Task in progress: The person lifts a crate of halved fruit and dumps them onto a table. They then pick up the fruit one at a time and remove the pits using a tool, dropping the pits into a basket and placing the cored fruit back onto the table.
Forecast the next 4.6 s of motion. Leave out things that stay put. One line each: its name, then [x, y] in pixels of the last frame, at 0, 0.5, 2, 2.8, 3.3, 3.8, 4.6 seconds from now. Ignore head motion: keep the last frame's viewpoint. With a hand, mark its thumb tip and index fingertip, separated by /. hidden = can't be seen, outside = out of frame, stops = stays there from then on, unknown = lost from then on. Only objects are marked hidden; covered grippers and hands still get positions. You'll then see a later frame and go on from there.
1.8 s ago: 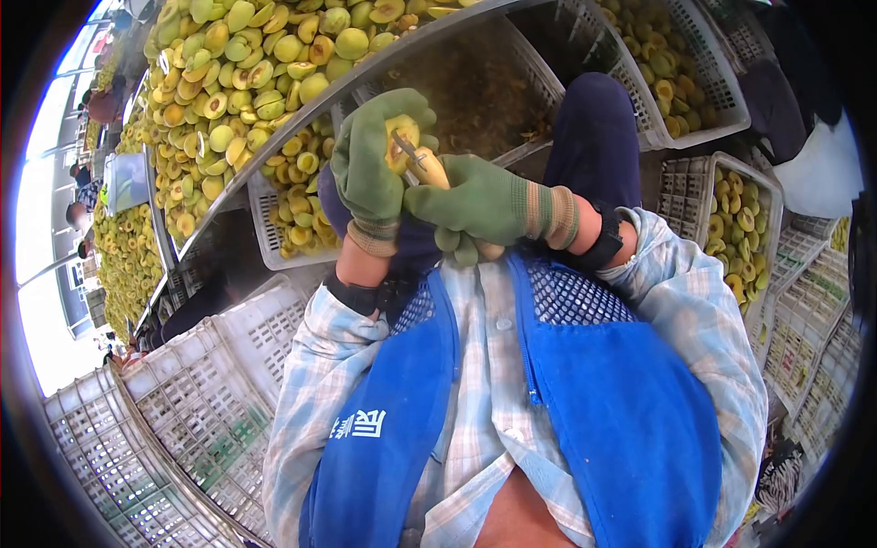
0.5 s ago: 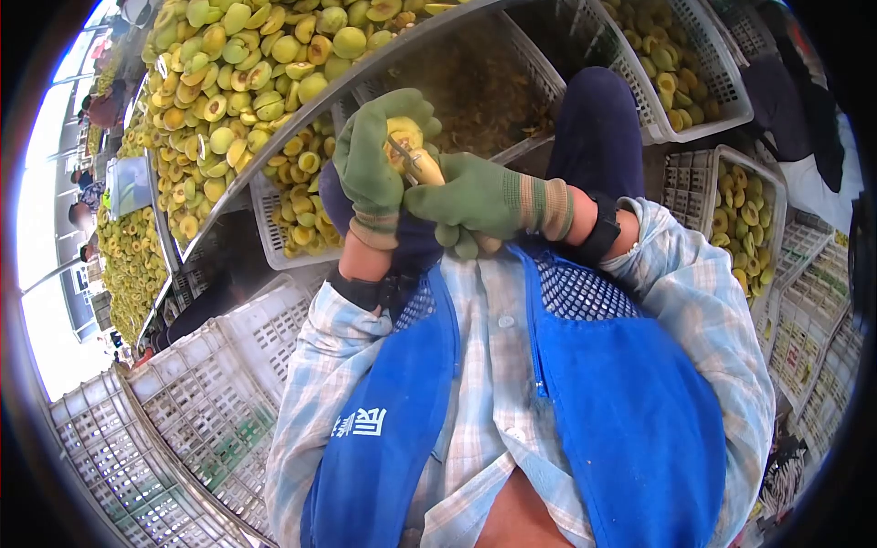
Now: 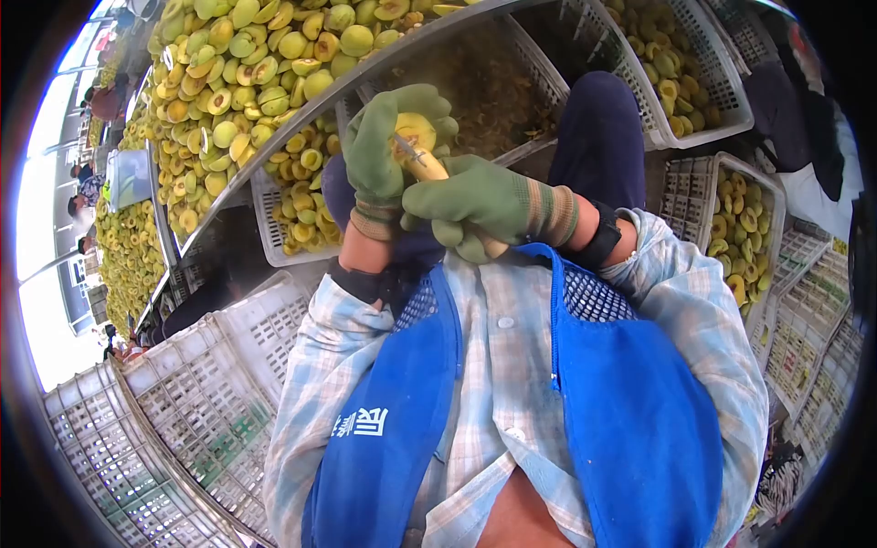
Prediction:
wooden-handled pitting tool: [426, 166] [434, 159] [446, 105] [456, 142] [469, 127] [417, 63] [427, 116]
yellow-green fruit half: [414, 134] [426, 126] [323, 146] hidden hidden hidden hidden
yellow-green fruit half: hidden hidden hidden hidden hidden [344, 80] [385, 102]
left hand: [376, 100]/[422, 92] [401, 85]/[436, 85] [295, 138]/[309, 121] [267, 176]/[262, 168] [294, 99]/[289, 85] [333, 94]/[335, 54] [337, 88]/[371, 50]
right hand: [419, 204]/[421, 223] [418, 190]/[435, 199] [433, 110]/[432, 140] [444, 150]/[450, 168] [457, 138]/[459, 153] [401, 71]/[393, 101] [404, 142]/[414, 153]

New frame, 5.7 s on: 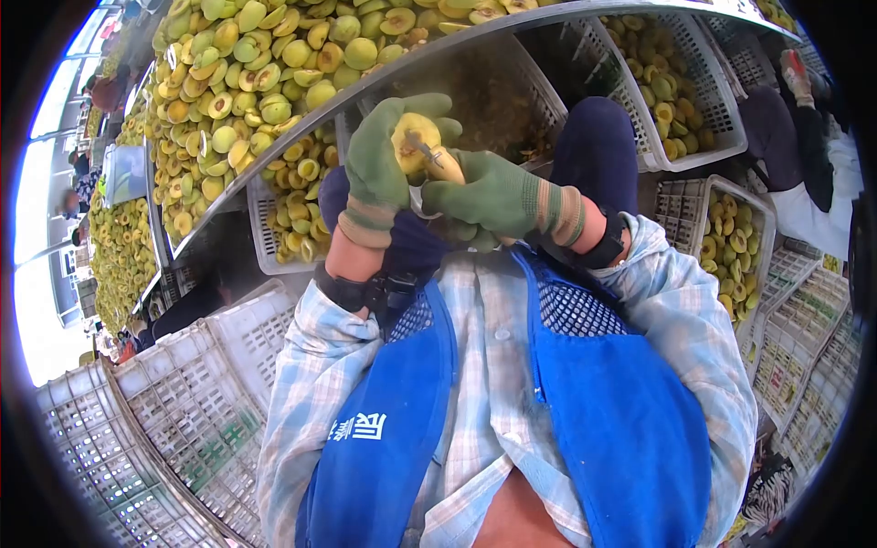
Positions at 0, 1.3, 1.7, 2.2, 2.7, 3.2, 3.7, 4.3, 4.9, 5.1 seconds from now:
wooden-handled pitting tool: [443, 163] [438, 159] [440, 149] [443, 162] [451, 173] [446, 157] [471, 145] [456, 147] [424, 130] [453, 134]
yellow-green fruit half: [415, 141] [411, 134] [420, 128] [421, 138] [434, 146] [440, 129] [282, 184] hidden hidden hidden
yellow fruit half: hidden hidden hidden hidden hidden hidden hidden hidden [376, 110] [411, 115]
left hand: [389, 102]/[431, 97] [387, 98]/[425, 92] [398, 92]/[439, 93] [400, 104]/[434, 102] [419, 111]/[454, 118] [417, 99]/[435, 89] [273, 174]/[268, 165] [227, 136]/[223, 132] [333, 92]/[379, 63] [369, 91]/[410, 63]
right hand: [426, 193]/[434, 203] [424, 190]/[430, 199] [429, 178]/[441, 161] [431, 198]/[435, 180] [443, 205]/[448, 212] [439, 166]/[426, 198] [458, 150]/[448, 173] [442, 155]/[437, 179] [402, 158]/[415, 168] [425, 157]/[435, 169]

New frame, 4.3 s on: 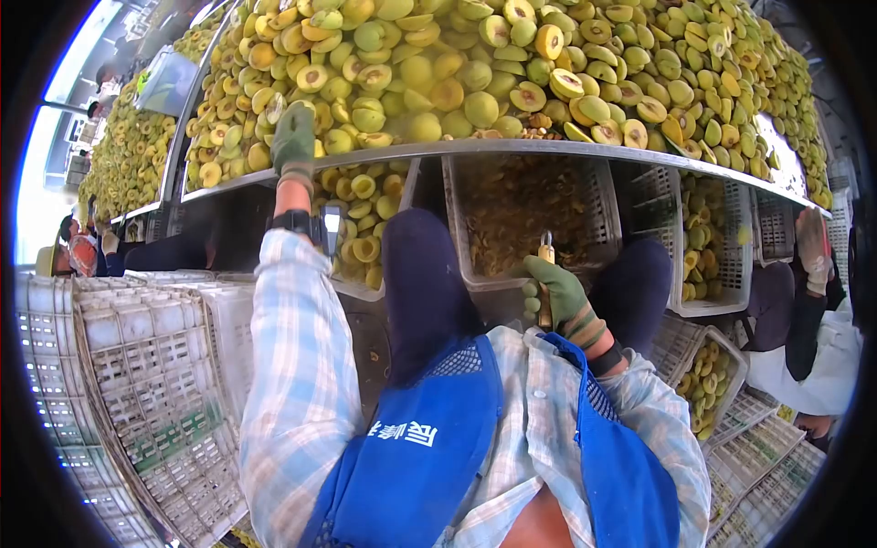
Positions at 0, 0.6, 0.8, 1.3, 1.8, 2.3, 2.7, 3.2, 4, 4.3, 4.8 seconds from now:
wooden-handled pitting tool: [547, 255] [562, 254] [583, 269] [572, 285] [564, 285] [587, 277] [591, 269] [581, 282] [569, 293] stops
yellow fruit half: hidden [528, 211] [562, 237] [554, 250] [546, 253] [554, 242] [550, 246] [564, 244] [569, 253] [563, 253] [576, 263]
left hand: [308, 115]/[303, 107] [508, 177]/[547, 166] [553, 207]/[576, 185] [549, 224]/[566, 201] [541, 221]/[559, 204] [545, 203]/[576, 194] [547, 218]/[564, 207] [559, 206]/[577, 193] [564, 225]/[577, 201] [564, 223]/[572, 199] [578, 237]/[587, 214]
right hand: [533, 257]/[516, 274] [542, 275]/[534, 278] [563, 285]/[551, 288] [556, 310]/[542, 314] [549, 310]/[538, 308] [571, 297]/[547, 309] [569, 291]/[565, 286] [562, 298]/[544, 306] [551, 315]/[539, 321] [552, 319]/[541, 328] [550, 325]/[539, 331]

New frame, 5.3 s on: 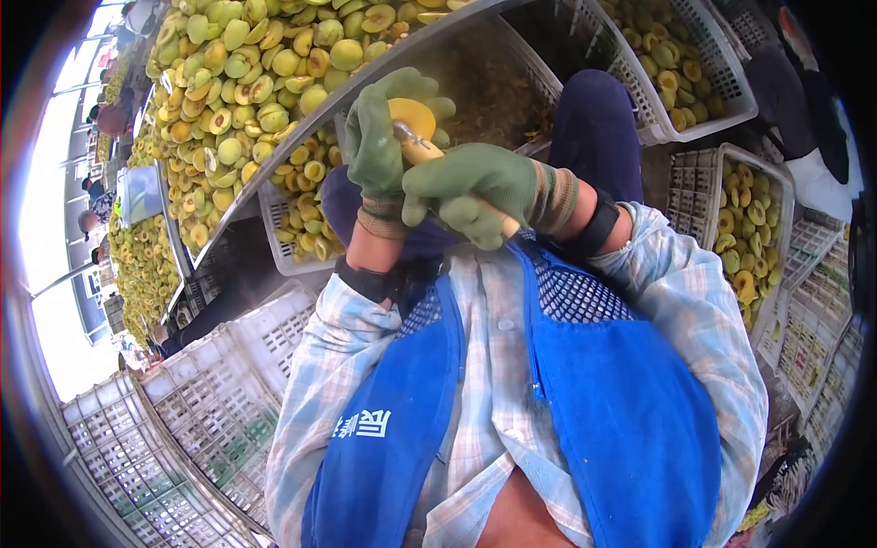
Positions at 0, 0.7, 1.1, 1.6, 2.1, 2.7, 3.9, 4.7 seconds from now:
wooden-handled pitting tool: [423, 153] [422, 158] [422, 144] [473, 97] [461, 115] [405, 114] [424, 157] [415, 142]
yellow fruit half: [411, 122] [411, 125] [405, 124] [323, 125] hidden hidden hidden hidden
pale green fruit half: hidden hidden hidden hidden hidden [351, 99] [397, 138] [377, 132]
left hand: [366, 88]/[409, 77] [365, 91]/[414, 80] [366, 91]/[403, 84] [298, 111]/[308, 101] [354, 47]/[329, 40] [310, 82]/[349, 50] [370, 106]/[401, 93] [339, 110]/[368, 82]
right hand: [420, 178]/[423, 212] [409, 183]/[411, 209] [426, 144]/[421, 180] [454, 102]/[444, 122] [443, 127]/[440, 147] [385, 140]/[402, 153] [409, 189]/[427, 204] [400, 169]/[406, 185]

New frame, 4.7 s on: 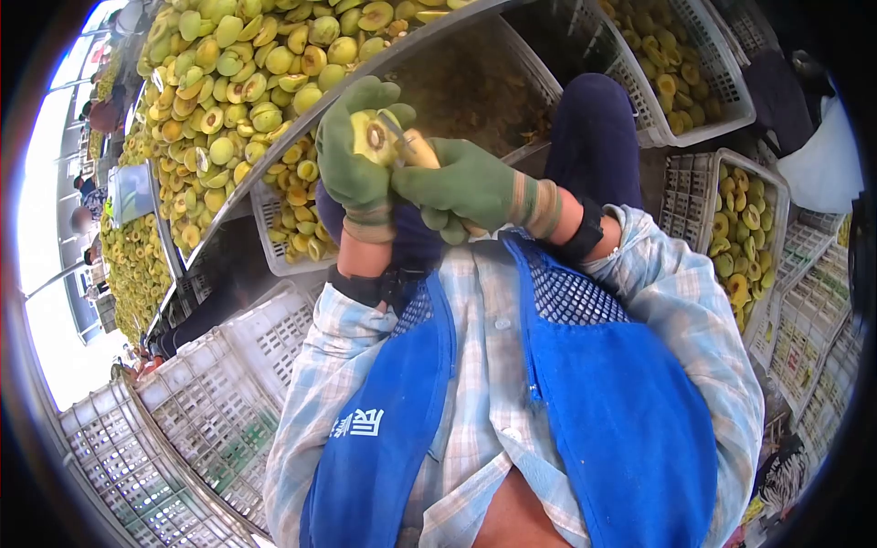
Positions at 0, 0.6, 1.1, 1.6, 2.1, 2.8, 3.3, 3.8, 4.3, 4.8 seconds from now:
wooden-handled pitting tool: [417, 149] [454, 128] [433, 148] [426, 156] [434, 156] [449, 156] [443, 148] [443, 167] [446, 156] [432, 166]
pale green fruit half: [375, 137] [395, 122] [397, 127] [403, 131] [409, 134] [425, 149] [420, 148] [423, 150] [417, 136] [406, 149]
left hand: [337, 114]/[367, 84] [357, 117]/[385, 78] [352, 102]/[393, 73] [358, 103]/[404, 90] [363, 91]/[419, 97] [426, 112]/[429, 117] [419, 109]/[428, 118] [406, 108]/[432, 121] [406, 91]/[437, 97] [388, 113]/[419, 101]
right hand: [401, 177]/[407, 192] [430, 148]/[435, 164] [412, 174]/[423, 182] [413, 189]/[428, 194] [421, 193]/[437, 191] [458, 185]/[459, 173] [473, 169]/[468, 148] [443, 205]/[449, 199] [435, 194]/[439, 210] [430, 199]/[434, 208]

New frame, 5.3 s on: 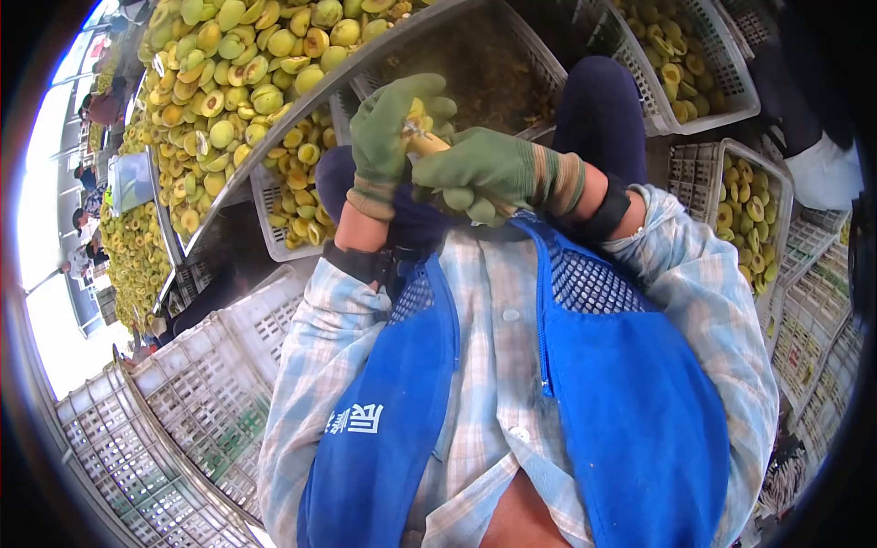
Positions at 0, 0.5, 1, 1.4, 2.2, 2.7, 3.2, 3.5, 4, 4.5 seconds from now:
wooden-handled pitting tool: [429, 144] [420, 118] [448, 84] [448, 107] [416, 80] [450, 76] [434, 71] [406, 83] [398, 102] [407, 122]
pale green fruit half: [415, 119] [407, 96] [294, 132] hidden hidden hidden hidden hidden hidden hidden
yellow fruit half: hidden hidden hidden hidden [368, 90] [411, 86] [384, 89] [340, 86] [354, 95] [379, 106]
left hand: [404, 89]/[433, 82] [385, 69]/[404, 57] [275, 107]/[280, 97] [317, 70]/[296, 82] [351, 95]/[361, 53] [401, 86]/[401, 67] [360, 83]/[376, 55] [281, 84]/[326, 43] [290, 83]/[345, 42] [334, 67]/[391, 61]
right hand: [424, 174]/[430, 194] [415, 128]/[393, 155] [431, 95]/[430, 119] [433, 116]/[433, 136] [395, 100]/[390, 106] [432, 92]/[428, 104] [420, 90]/[410, 90] [386, 101]/[384, 108] [378, 124]/[391, 132] [391, 149]/[408, 162]

